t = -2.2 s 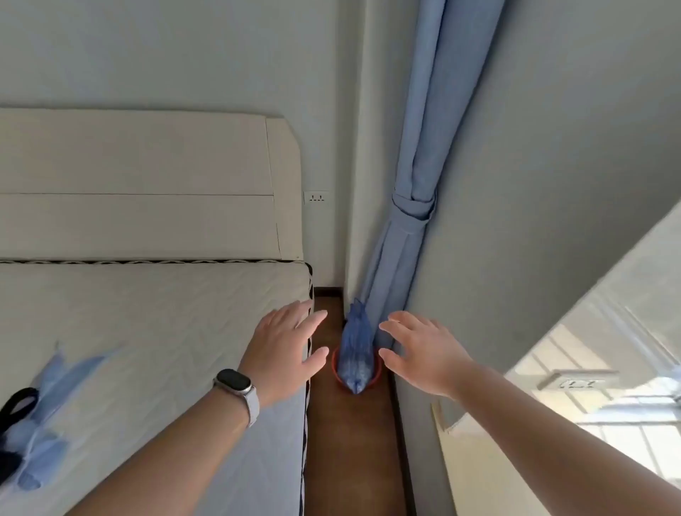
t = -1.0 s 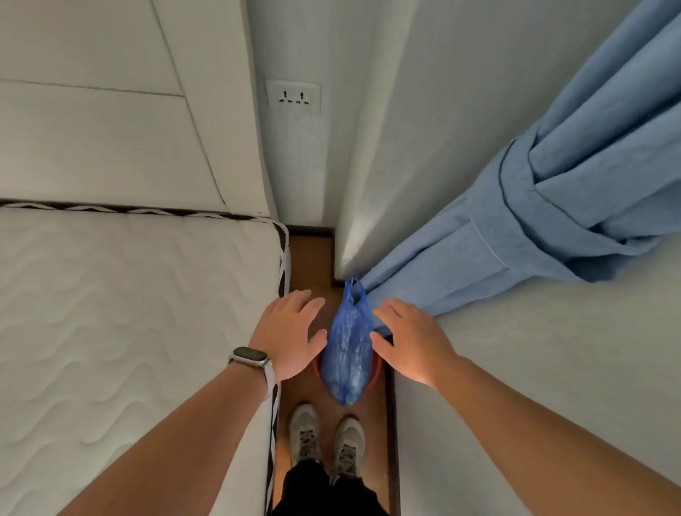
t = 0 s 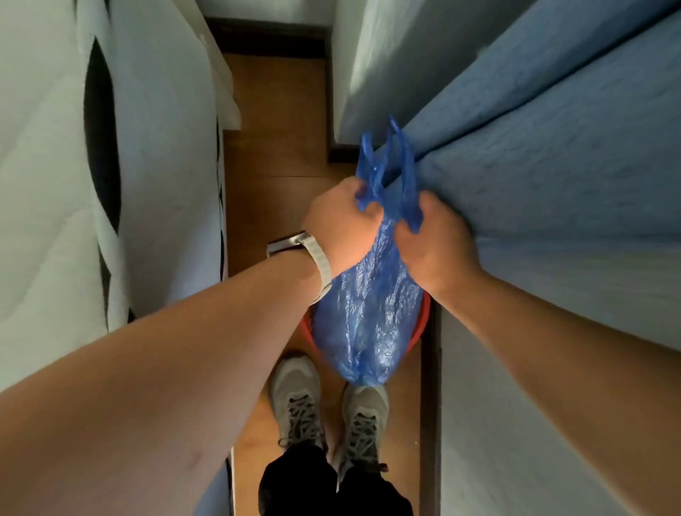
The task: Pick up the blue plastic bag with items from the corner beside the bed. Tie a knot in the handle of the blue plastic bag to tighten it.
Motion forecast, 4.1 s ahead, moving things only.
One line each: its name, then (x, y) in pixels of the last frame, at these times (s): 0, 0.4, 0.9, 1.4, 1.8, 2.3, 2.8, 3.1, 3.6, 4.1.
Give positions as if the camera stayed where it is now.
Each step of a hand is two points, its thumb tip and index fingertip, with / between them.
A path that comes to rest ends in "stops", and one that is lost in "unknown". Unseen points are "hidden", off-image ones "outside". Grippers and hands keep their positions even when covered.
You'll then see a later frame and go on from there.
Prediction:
blue plastic bag with items: (370, 298) (376, 320) (373, 312) (375, 325) (427, 371) hidden hidden hidden hidden hidden
left hand: (370, 203)/(372, 204) (380, 241)/(394, 250) (394, 205)/(347, 177) (375, 197)/(376, 213) (400, 216)/(412, 230) unknown
right hand: (399, 218)/(407, 219) (382, 217)/(386, 233) (423, 267)/(422, 288) (451, 290)/(441, 306) (607, 345)/(600, 367) unknown

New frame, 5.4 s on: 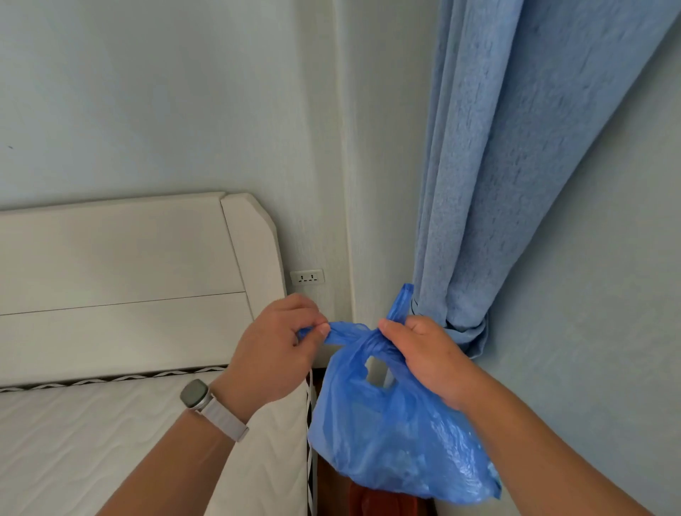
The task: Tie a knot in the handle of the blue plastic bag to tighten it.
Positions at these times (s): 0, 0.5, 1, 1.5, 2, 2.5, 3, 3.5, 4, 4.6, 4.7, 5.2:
blue plastic bag with items: (394, 428) (387, 440) (382, 421) (361, 422) (344, 390) (364, 404) (359, 372) (355, 381) (325, 376) (347, 428) (350, 435) (333, 440)
left hand: (326, 324)/(330, 332) (375, 370)/(367, 363) (366, 357)/(367, 344) (350, 332)/(346, 331) (368, 329)/(362, 319) (343, 343)/(337, 350) (309, 302)/(312, 309) (271, 330)/(273, 336) (247, 314)/(252, 324) (348, 346)/(356, 339) (350, 350)/(358, 344) (295, 342)/(303, 349)
right hand: (379, 319)/(398, 352) (366, 328)/(374, 352) (369, 344)/(365, 365) (372, 341)/(377, 335) (359, 348)/(367, 353) (397, 303)/(397, 322) (412, 293)/(423, 313) (433, 285)/(447, 302) (427, 278)/(434, 292) (357, 340)/(357, 351) (356, 341)/(355, 352) (335, 368)/(331, 337)

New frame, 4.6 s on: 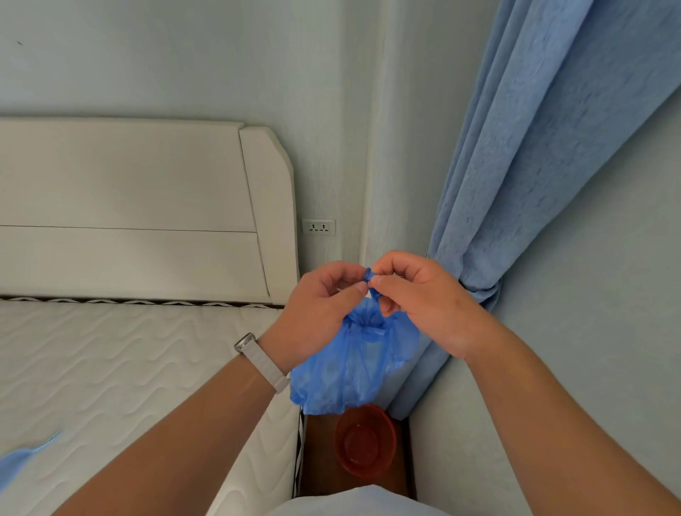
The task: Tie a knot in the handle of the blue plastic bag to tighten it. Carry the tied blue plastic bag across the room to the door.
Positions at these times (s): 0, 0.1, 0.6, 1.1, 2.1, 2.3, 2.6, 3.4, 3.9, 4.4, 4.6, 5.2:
blue plastic bag with items: (353, 360) (356, 366) (339, 367) outside hidden hidden hidden hidden hidden hidden hidden hidden
left hand: (362, 285)/(372, 279) (364, 289)/(374, 283) (311, 272)/(319, 279) (186, 397)/(195, 398) unknown
right hand: (373, 278)/(372, 289) (373, 279)/(370, 290) (348, 302)/(347, 273) (226, 448)/(236, 416) unknown

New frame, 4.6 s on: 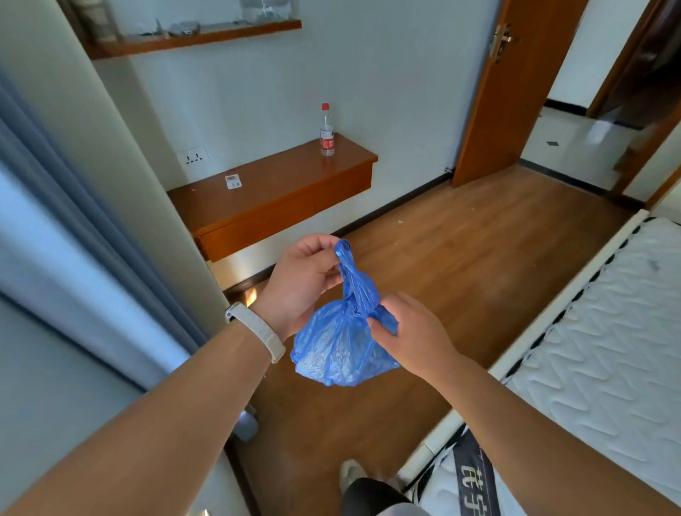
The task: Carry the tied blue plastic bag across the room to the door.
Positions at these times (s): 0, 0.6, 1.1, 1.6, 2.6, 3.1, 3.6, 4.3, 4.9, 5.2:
blue plastic bag with items: (343, 340) (334, 215) (373, 156) (412, 113) (535, 77) (564, 70) (592, 51) (639, 45) (666, 64) (677, 75)
left hand: (345, 253)/(350, 249) (341, 163)/(348, 158) (389, 116)/(393, 109) (436, 87)/(437, 79) (559, 56)/(564, 50) (593, 52)/(597, 49) (618, 37)/(621, 31) (661, 34)/(664, 31) outside outside
right hand: (371, 320)/(369, 308) (358, 217)/(357, 209) (391, 169)/(391, 158) (429, 132)/(432, 123) (542, 95)/(544, 93) (574, 86)/(577, 86) (599, 69)/(603, 67) (639, 62)/(640, 62) (667, 83)/(670, 81) (674, 94)/(678, 94)

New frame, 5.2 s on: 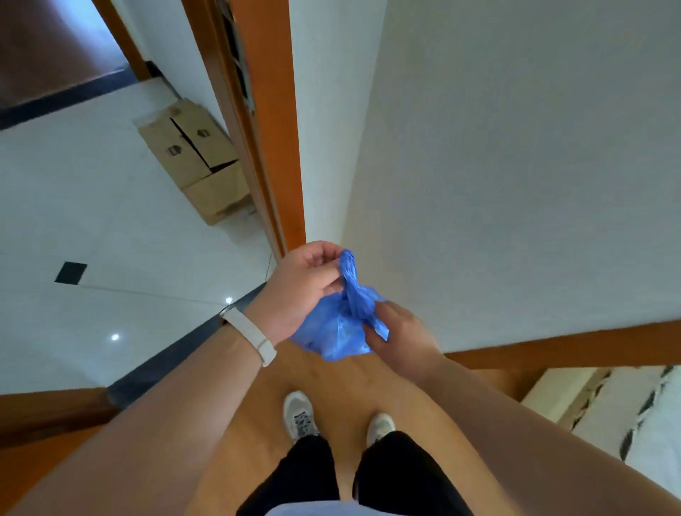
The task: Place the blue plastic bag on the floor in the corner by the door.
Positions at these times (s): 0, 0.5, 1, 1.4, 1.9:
blue plastic bag with items: (336, 325) (342, 285) (341, 294) stops
left hand: (344, 267)/(352, 262) (343, 261)/(347, 258) (339, 278)/(342, 275) (336, 278)/(337, 273) (329, 281)/(328, 270)
right hand: (368, 328)/(366, 314) (350, 301)/(351, 289) (348, 304)/(347, 295) (355, 299)/(358, 294) (358, 273)/(361, 264)

